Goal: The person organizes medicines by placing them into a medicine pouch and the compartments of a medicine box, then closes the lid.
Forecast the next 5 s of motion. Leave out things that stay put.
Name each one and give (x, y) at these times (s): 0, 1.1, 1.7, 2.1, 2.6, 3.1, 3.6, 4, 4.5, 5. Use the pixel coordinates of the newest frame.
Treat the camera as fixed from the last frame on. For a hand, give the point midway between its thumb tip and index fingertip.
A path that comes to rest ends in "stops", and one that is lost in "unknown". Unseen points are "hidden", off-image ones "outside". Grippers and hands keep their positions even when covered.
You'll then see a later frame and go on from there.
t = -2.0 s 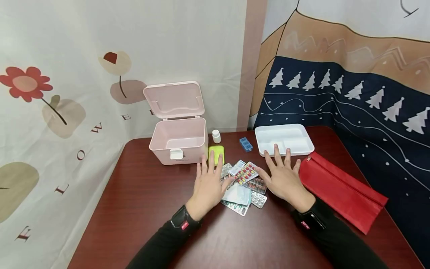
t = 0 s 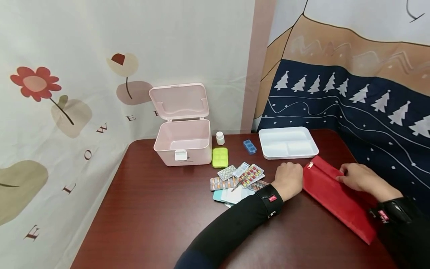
red zippered pouch: (340, 197) (336, 177) (315, 178) (321, 187) (301, 186) (293, 186) (294, 184) (290, 185) stops
left hand: (302, 178) (297, 178) (284, 174) (283, 172) (283, 181) (275, 183) (269, 183) (269, 181) (245, 154) (242, 172)
right hand: (345, 178) (336, 153) (316, 161) (316, 167) (293, 167) (291, 169) (303, 164) (292, 167) (289, 167) (288, 166)

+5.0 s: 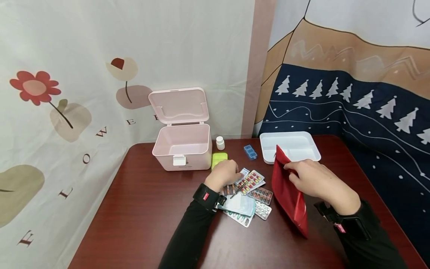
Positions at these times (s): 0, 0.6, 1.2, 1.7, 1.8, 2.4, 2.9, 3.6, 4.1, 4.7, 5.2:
small white and blue sachet: (243, 174) (245, 177) (258, 166) (281, 184) (284, 187) (287, 192) (287, 197) stops
thin brown swab stick: (235, 194) (235, 194) hidden hidden hidden hidden hidden hidden hidden hidden (250, 177)
left hand: (241, 178) (242, 177) (257, 164) (281, 180) (283, 183) (286, 184) (269, 172) (248, 183) (247, 190) (245, 187) (253, 175)

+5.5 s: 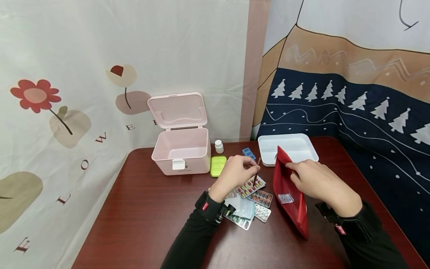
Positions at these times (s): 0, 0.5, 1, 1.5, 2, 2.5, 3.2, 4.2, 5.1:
thin brown swab stick: (257, 173) (277, 181) (285, 195) hidden hidden hidden hidden hidden hidden
red and yellow capsule blister pack: (252, 187) (252, 187) (252, 187) (252, 187) (252, 187) (252, 187) (255, 183) (253, 185) (255, 173)
left hand: (260, 169) (279, 176) (287, 189) (286, 188) (273, 175) (253, 171) (251, 190) (252, 184) (255, 173)

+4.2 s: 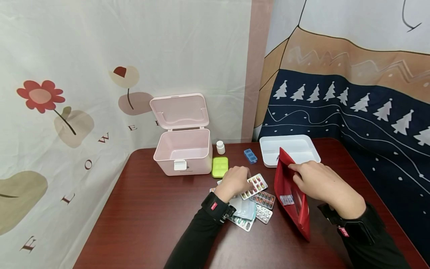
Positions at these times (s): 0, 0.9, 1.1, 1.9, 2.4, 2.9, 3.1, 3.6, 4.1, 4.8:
red and yellow capsule blister pack: (254, 186) (257, 174) (258, 171) (280, 186) (286, 195) (288, 201) stops
flat white and red packet: hidden (250, 187) (250, 187) (250, 187) (250, 187) (253, 186) (254, 185) (256, 184) (258, 183) (257, 180)
left hand: (253, 185) (257, 174) (259, 172) (278, 178) (285, 190) (276, 181) (268, 180) (256, 182) (255, 191) (256, 187)

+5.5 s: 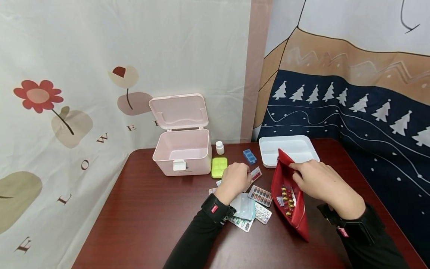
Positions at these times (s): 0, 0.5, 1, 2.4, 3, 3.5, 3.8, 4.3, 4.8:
flat white and red packet: (255, 176) (257, 172) (264, 176) (289, 194) stops
left hand: (251, 176) (254, 169) (261, 171) (288, 192) (280, 183) (263, 182) (260, 189) (263, 196) (261, 196)

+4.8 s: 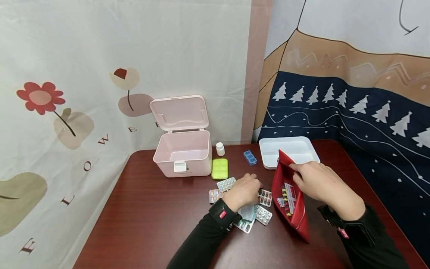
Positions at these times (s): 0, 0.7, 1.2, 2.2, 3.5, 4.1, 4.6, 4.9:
silver blister pack of dark red capsules: (264, 197) (262, 191) (258, 182) (270, 176) (290, 200) (287, 204) stops
left hand: (261, 197) (258, 187) (257, 181) (266, 173) (291, 201) (284, 199) (257, 181) (237, 180)

